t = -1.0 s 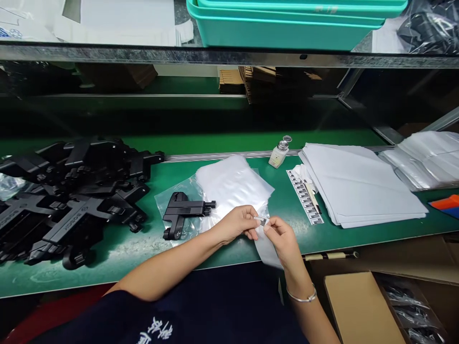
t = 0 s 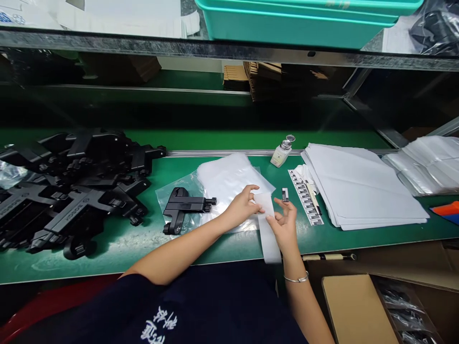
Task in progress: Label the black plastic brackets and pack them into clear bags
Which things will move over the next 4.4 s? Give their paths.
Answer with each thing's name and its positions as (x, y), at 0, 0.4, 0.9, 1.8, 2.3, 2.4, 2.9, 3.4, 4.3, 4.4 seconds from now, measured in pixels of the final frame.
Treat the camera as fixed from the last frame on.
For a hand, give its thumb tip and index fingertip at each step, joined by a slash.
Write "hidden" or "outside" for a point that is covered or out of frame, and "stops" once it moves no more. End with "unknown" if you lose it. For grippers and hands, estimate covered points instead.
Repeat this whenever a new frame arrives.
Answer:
black plastic bracket: (185, 206) (184, 207) (189, 214) (188, 216) (187, 217) (187, 217) (187, 215) (192, 215) (205, 218) (225, 219)
clear plastic bag: (176, 196) (176, 196) (176, 196) (176, 196) (176, 196) (176, 196) (176, 196) (176, 196) (180, 211) (182, 210)
white label backing strip: (268, 229) (284, 224) (286, 219) stops
small printed label: (285, 195) (283, 188) (196, 215) (196, 215) (195, 216) (195, 216) (193, 215) (202, 218) (218, 222) hidden
left hand: (261, 207)/(259, 188) (183, 196)/(191, 190) (184, 211)/(194, 200) unknown
right hand: (272, 214)/(285, 201) (284, 195)/(286, 195) (199, 211)/(202, 217) (199, 211)/(201, 218) (199, 211)/(201, 218) (199, 211)/(201, 218) (198, 212)/(201, 219) (204, 217)/(203, 202) (220, 222)/(221, 210) (234, 224)/(238, 212)

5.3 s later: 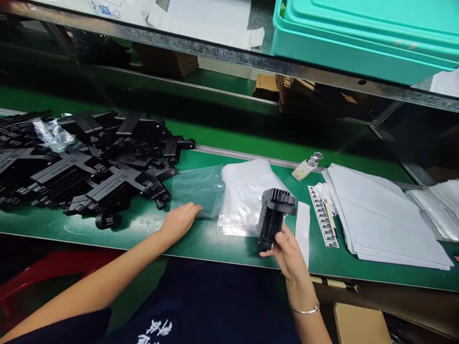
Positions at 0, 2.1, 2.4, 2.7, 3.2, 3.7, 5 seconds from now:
black plastic bracket: (274, 218) (215, 233) (237, 233) (252, 233) (271, 270) outside hidden
clear plastic bag: (199, 193) (219, 238) (240, 229) (254, 223) (267, 273) outside hidden
left hand: (193, 213)/(200, 213) (225, 230)/(242, 213) unknown
right hand: (273, 231)/(268, 224) (215, 240)/(210, 229) (276, 224)/(283, 195) (250, 206)/(254, 207) (274, 256)/(273, 246) outside (395, 320)/(402, 322)

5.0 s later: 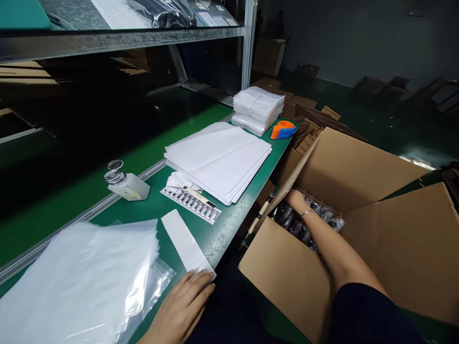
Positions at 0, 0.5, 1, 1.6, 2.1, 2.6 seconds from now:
white label backing strip: (187, 246) (187, 246) (186, 269) hidden hidden outside
left hand: (203, 298)/(215, 286) (200, 296)/(202, 268) (188, 309)/(203, 296) unknown
right hand: (281, 198)/(284, 194) (271, 213)/(273, 208) (282, 238)/(281, 231) unknown

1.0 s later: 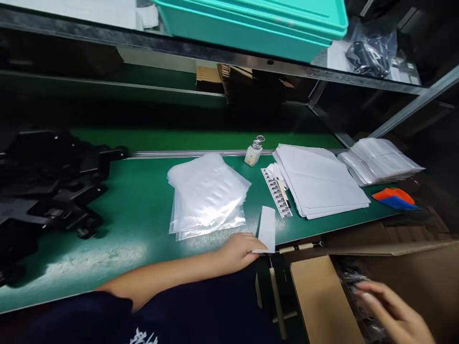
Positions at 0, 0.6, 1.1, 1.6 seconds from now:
white label backing strip: (267, 230) (98, 268) outside (19, 321)
left hand: (259, 253)/(267, 256) outside outside outside
right hand: (357, 284)/(352, 279) (172, 219)/(128, 228) (85, 268)/(78, 269) (42, 338)/(21, 336)

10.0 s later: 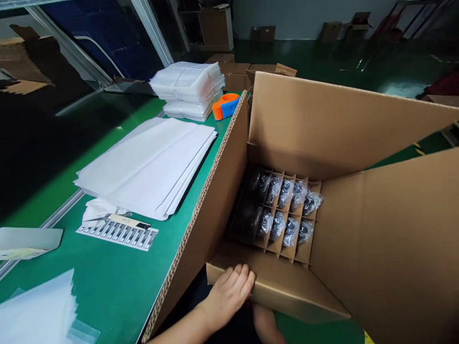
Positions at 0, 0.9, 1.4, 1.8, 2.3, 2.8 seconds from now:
large cardboard box with dividers: (290, 210) (281, 203) (275, 186) (266, 173) stops
flat cardboard sheet: hidden hidden (246, 301) (251, 269) (258, 230) (255, 228)
left hand: (250, 286)/(253, 272) (239, 222)/(232, 199) (218, 241)/(213, 244) (220, 236)/(213, 242) (218, 223)/(212, 239) (216, 224)/(212, 239)

